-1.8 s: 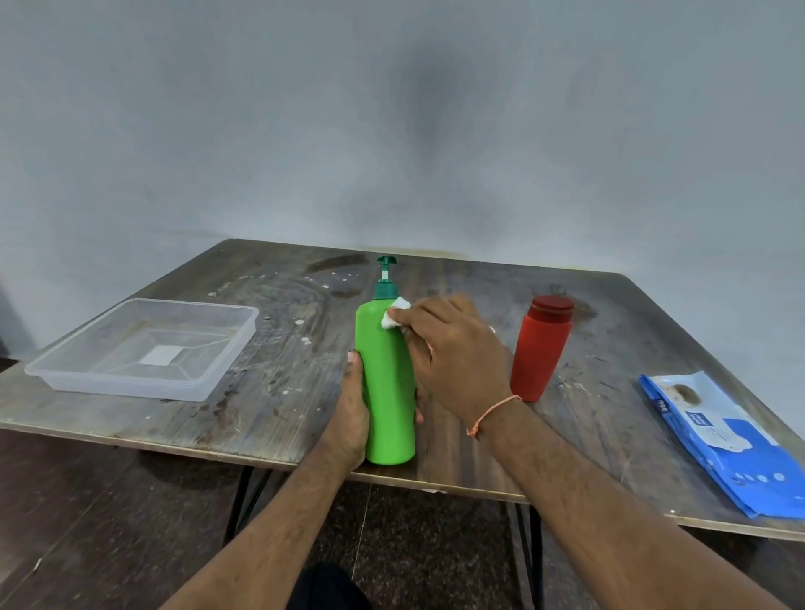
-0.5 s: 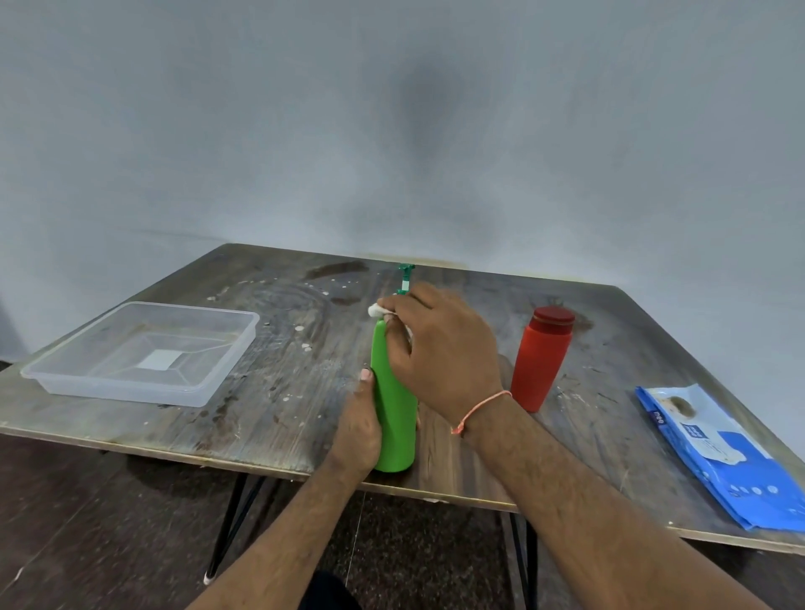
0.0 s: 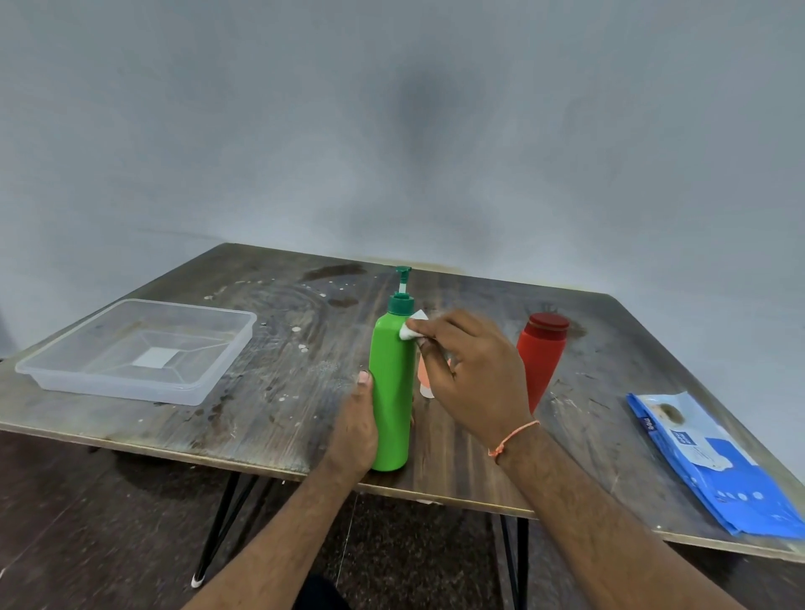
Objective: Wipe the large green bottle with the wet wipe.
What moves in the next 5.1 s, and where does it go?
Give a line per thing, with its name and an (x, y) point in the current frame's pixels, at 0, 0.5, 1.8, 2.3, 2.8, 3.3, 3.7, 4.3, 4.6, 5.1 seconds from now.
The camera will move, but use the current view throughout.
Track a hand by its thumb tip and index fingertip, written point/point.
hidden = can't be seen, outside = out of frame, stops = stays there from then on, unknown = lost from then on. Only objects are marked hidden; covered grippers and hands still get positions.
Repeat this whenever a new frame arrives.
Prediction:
large green pump bottle: (392, 381) (399, 386) (403, 403) (410, 381) (405, 382) (405, 377) (407, 375) (410, 377) (403, 376) (404, 372)
white wet wipe: (413, 327) (395, 318) (391, 358) (424, 313) (424, 312) (428, 311) (447, 310) (455, 310) (439, 316) (394, 410)
left hand: (369, 366)/(400, 394) (374, 372)/(398, 404) (397, 382)/(409, 363) (431, 403)/(401, 365) (436, 421)/(382, 366) (430, 413)/(381, 360) (433, 413)/(383, 357) (436, 417)/(387, 357) (436, 412)/(391, 356) (377, 376)/(394, 358)
right hand: (430, 337)/(413, 322) (417, 319)/(401, 307) (410, 386)/(398, 369) (444, 333)/(424, 311) (447, 332)/(428, 310) (454, 333)/(438, 312) (453, 314)/(446, 300) (445, 307)/(438, 312) (439, 319)/(440, 316) (410, 425)/(396, 414)

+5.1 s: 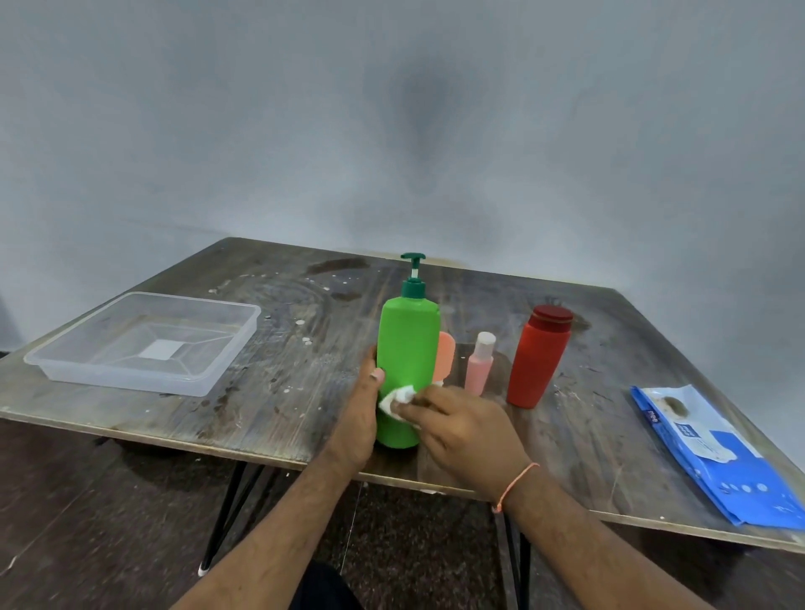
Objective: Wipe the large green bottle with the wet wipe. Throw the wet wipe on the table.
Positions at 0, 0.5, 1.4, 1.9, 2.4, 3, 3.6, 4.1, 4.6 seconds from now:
large green pump bottle: (407, 363) (406, 371) (393, 362) (373, 355) (349, 326) (349, 320) stops
white wet wipe: (398, 401) (413, 337) (426, 440) (427, 438) (427, 438) (430, 438) (467, 431) (587, 456) (634, 466)
left hand: (381, 368)/(398, 350) (379, 364)/(410, 362) (395, 376)/(389, 354) (374, 378)/(367, 336) (340, 345)/(343, 305) (343, 349)/(337, 311) (441, 441)/(448, 400) (581, 455)/(579, 431) (607, 445)/(611, 416)
right hand: (414, 416)/(400, 406) (437, 349)/(423, 334) (428, 443)/(419, 432) (430, 441)/(423, 433) (431, 440)/(424, 433) (431, 437)/(424, 430) (472, 436)/(464, 417) (590, 456)/(594, 454) (656, 473)/(664, 450)

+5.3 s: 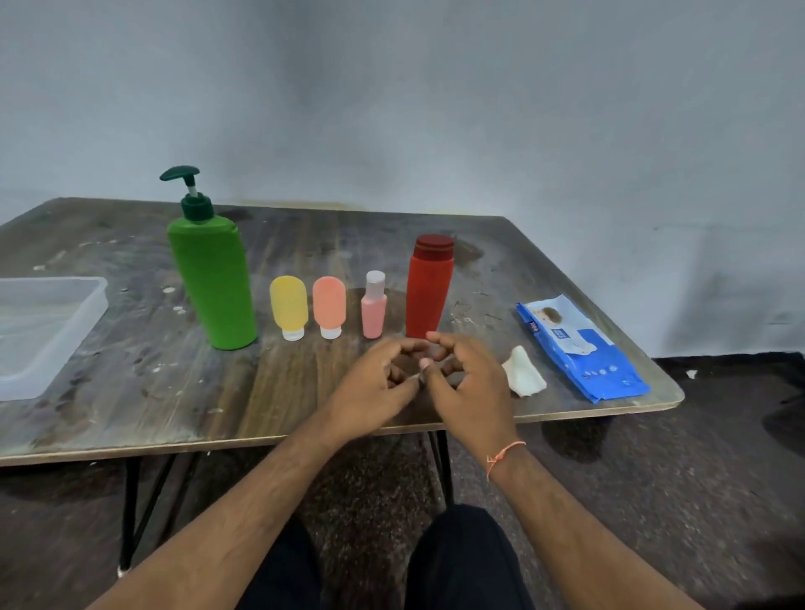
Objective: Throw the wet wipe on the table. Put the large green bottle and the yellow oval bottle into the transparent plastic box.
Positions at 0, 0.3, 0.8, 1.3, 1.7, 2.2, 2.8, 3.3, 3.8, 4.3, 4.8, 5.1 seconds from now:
large green pump bottle: (214, 278) (214, 278) (214, 278) (218, 274) (139, 230) outside outside outside outside outside stops
yellow oval bottle: (289, 306) (289, 306) (289, 306) (284, 305) (248, 280) outside outside outside outside stops
left hand: (421, 376)/(428, 343) (332, 378)/(338, 345) (205, 298)/(159, 267) (209, 263)/(207, 238) (126, 214)/(114, 197) outside outside outside outside outside outside outside
right hand: (428, 365)/(429, 338) (347, 362)/(347, 330) (291, 280)/(287, 262) (293, 284)/(285, 286) (249, 260)/(244, 259) outside outside outside outside outside outside (97, 301)/(123, 286)

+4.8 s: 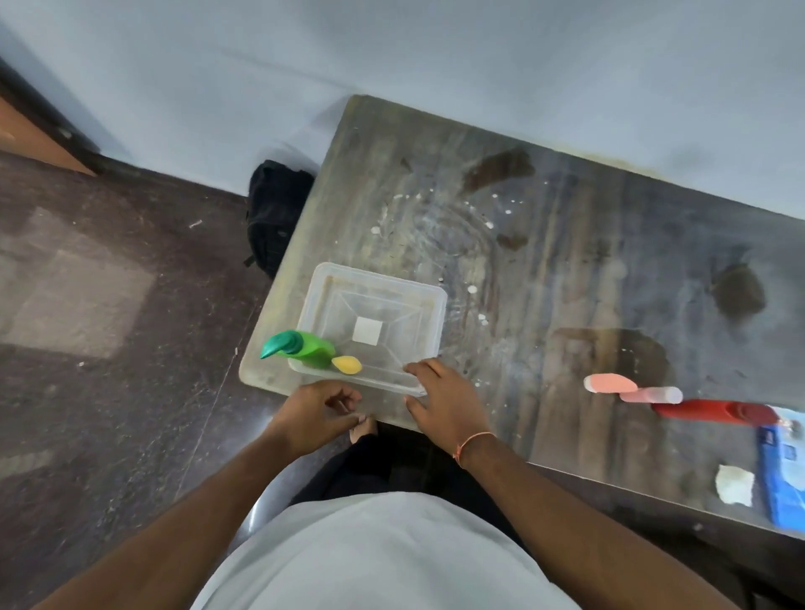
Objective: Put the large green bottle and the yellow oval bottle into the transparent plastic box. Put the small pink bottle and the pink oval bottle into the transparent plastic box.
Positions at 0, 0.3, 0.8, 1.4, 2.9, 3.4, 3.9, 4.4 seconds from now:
pink oval bottle: (610, 384) (610, 384) (610, 384) (616, 387) (386, 362) (378, 372) stops
small pink bottle with white cap: (652, 395) (652, 395) (652, 395) (654, 400) (415, 374) (398, 374) stops
left hand: (357, 424)/(355, 407) (440, 427)/(441, 414) (621, 416)/(623, 372) (621, 391)/(628, 380) (383, 355)/(376, 346) (367, 362)/(365, 356) stops
right hand: (407, 395)/(405, 363) (504, 407)/(507, 379) (671, 424)/(677, 396) (682, 419)/(674, 392) (421, 378)/(423, 364) (398, 379)/(399, 364) (401, 384)/(401, 364) (401, 387)/(401, 362)

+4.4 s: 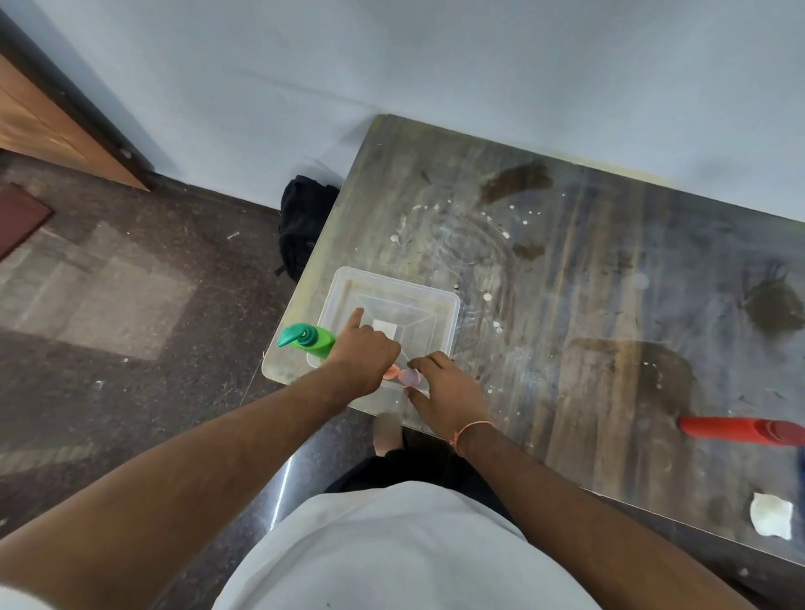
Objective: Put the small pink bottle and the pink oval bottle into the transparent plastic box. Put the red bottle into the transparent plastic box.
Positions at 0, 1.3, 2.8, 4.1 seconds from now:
red bottle: (742, 430) (742, 430) (575, 376) (441, 378)
left hand: (375, 362)/(379, 357) (594, 394)/(600, 369) (574, 398)/(564, 377) (432, 392)/(422, 386)
right hand: (409, 385)/(410, 362) (613, 427)/(635, 398) (601, 387)/(592, 352) (449, 385)/(435, 354)

